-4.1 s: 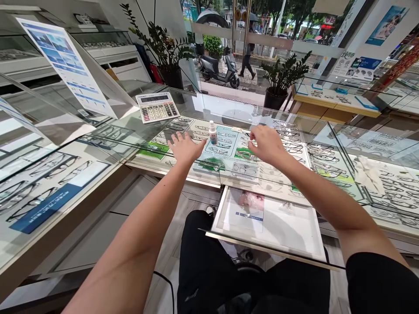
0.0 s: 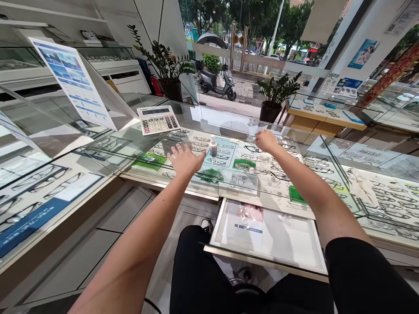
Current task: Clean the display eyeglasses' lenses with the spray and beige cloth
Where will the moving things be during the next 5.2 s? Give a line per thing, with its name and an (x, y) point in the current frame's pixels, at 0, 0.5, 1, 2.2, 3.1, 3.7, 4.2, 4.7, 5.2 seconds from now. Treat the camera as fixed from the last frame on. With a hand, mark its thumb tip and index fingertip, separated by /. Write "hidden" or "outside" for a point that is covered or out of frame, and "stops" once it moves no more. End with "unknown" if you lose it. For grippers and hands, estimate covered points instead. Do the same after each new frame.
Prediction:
white display drawer: (268, 235) (268, 235) (268, 233) (266, 212) (270, 211) stops
thin-framed eyeglasses with tag: (254, 140) (278, 144) stops
left hand: (205, 150)/(185, 144) (206, 150)/(185, 145) (207, 151)/(186, 145) (207, 151)/(186, 145) (207, 151)/(187, 146) (205, 151)/(187, 145) (201, 153)/(183, 148) (202, 152)/(184, 147) (195, 150)/(187, 145)
right hand: (258, 140)/(256, 143) (278, 219)/(284, 223) (340, 239)/(348, 227) (323, 189)/(321, 192) (309, 200)/(318, 190) unknown

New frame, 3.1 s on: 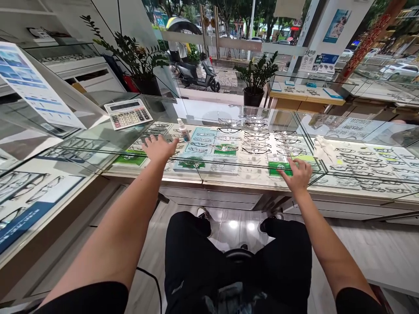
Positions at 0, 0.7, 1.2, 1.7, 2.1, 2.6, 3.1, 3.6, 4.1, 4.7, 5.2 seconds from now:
thin-framed eyeglasses with tag: (300, 153) (300, 153) (300, 153) (300, 153) (300, 153) (300, 153) (294, 153) (259, 108) (238, 103) (251, 106) (249, 108)
left hand: (178, 137)/(159, 135) (177, 137)/(159, 134) (173, 139)/(155, 137) (174, 139)/(156, 136) (165, 137)/(157, 133) (275, 152)/(273, 153) (290, 152)/(286, 154) (259, 109)/(253, 115) (235, 103)/(235, 111) (240, 112)/(240, 110) (239, 112)/(238, 111)

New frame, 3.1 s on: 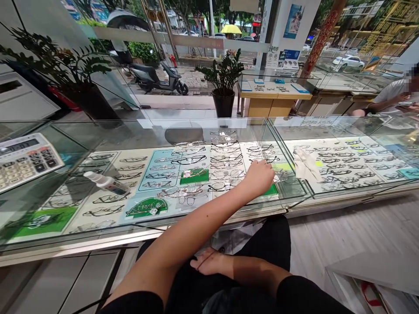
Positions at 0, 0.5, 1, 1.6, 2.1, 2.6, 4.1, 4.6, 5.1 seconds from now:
thin-framed eyeglasses with tag: (276, 177) (221, 138) (191, 132) (212, 131) (209, 136) (211, 134) (346, 114) (282, 99) (242, 90)
beige cleaning cloth: (306, 164) (306, 164) (306, 164) (306, 164) (306, 164) (306, 164) (306, 164) (303, 165) (155, 124)
left hand: (272, 178)/(268, 180) (219, 142)/(213, 150) (183, 136)/(188, 144) (196, 143)/(198, 138) (193, 146)/(194, 141) (204, 153)/(203, 145) (282, 169)/(283, 153) (318, 158)/(306, 154) (133, 105)/(145, 94)
right hand: (195, 270)/(197, 271) outside (188, 145)/(194, 148) (221, 125)/(225, 118) (208, 137)/(219, 127) (206, 141)/(213, 126) (316, 129)/(308, 129) unknown

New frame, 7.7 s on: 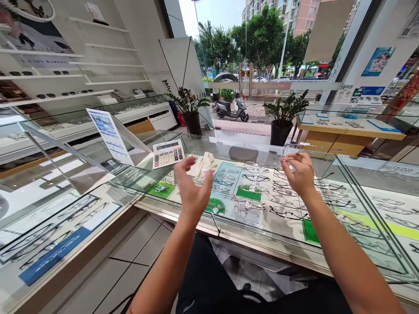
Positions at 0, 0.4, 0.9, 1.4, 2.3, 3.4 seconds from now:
thin-framed eyeglasses with tag: (291, 159) (288, 157) (286, 153) (277, 158) (269, 168) (280, 159)
small white spray bottle: hidden (218, 155) (249, 150) (250, 158) (255, 161) (261, 168)
right hand: (282, 161)/(280, 163) (289, 154)/(286, 158) (282, 157)/(277, 162) (275, 161)/(271, 169) (267, 166)/(263, 173) (278, 158)/(272, 164)

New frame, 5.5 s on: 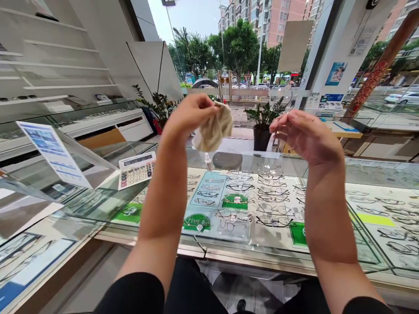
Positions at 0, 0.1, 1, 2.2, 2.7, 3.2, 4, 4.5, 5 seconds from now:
thin-framed eyeglasses with tag: (280, 122) (277, 114) (268, 122) (270, 137) (272, 141) (269, 136) (272, 115) (260, 122) (227, 101)
beige cleaning cloth: (213, 128) (238, 137) (249, 154) (251, 171) (255, 160) (248, 154) (265, 158) (256, 161) (243, 141)
left hand: (215, 109)/(211, 110) (235, 119)/(229, 120) (257, 129)/(246, 137) (261, 140)/(252, 146) (258, 150)/(251, 152) (256, 136)/(243, 144) (263, 139)/(252, 155) (265, 136)/(261, 143) unknown
right hand: (287, 114)/(283, 124) (282, 117)/(277, 129) (263, 127)/(259, 134) (269, 129)/(267, 136) (271, 128)/(271, 135) (270, 125)/(268, 132) (265, 121)/(260, 128) (262, 123)/(255, 128) (250, 141)/(251, 132)

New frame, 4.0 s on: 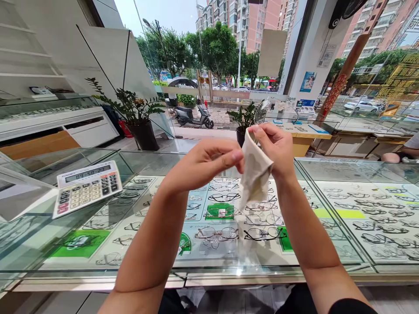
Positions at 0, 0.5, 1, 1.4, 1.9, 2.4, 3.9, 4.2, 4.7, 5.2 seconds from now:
thin-framed eyeglasses with tag: (259, 120) (246, 127) (205, 100) (161, 72) (198, 85) (246, 131) (244, 133) (237, 138) (242, 144) (241, 145)
beige cleaning cloth: (254, 170) (245, 175) (228, 151) (214, 133) (205, 143) (231, 171) (239, 165) (222, 157) (224, 159) (228, 168)
left hand: (252, 149)/(239, 167) (253, 144)/(248, 151) unknown
right hand: (252, 125)/(247, 133) (249, 128)/(241, 134) (235, 149)/(236, 138) (258, 132)/(256, 141) (241, 135)/(242, 138) (250, 129)/(244, 130) (253, 129)/(246, 134) (244, 143)/(242, 152) (238, 147)/(239, 158) (234, 154)/(232, 161)

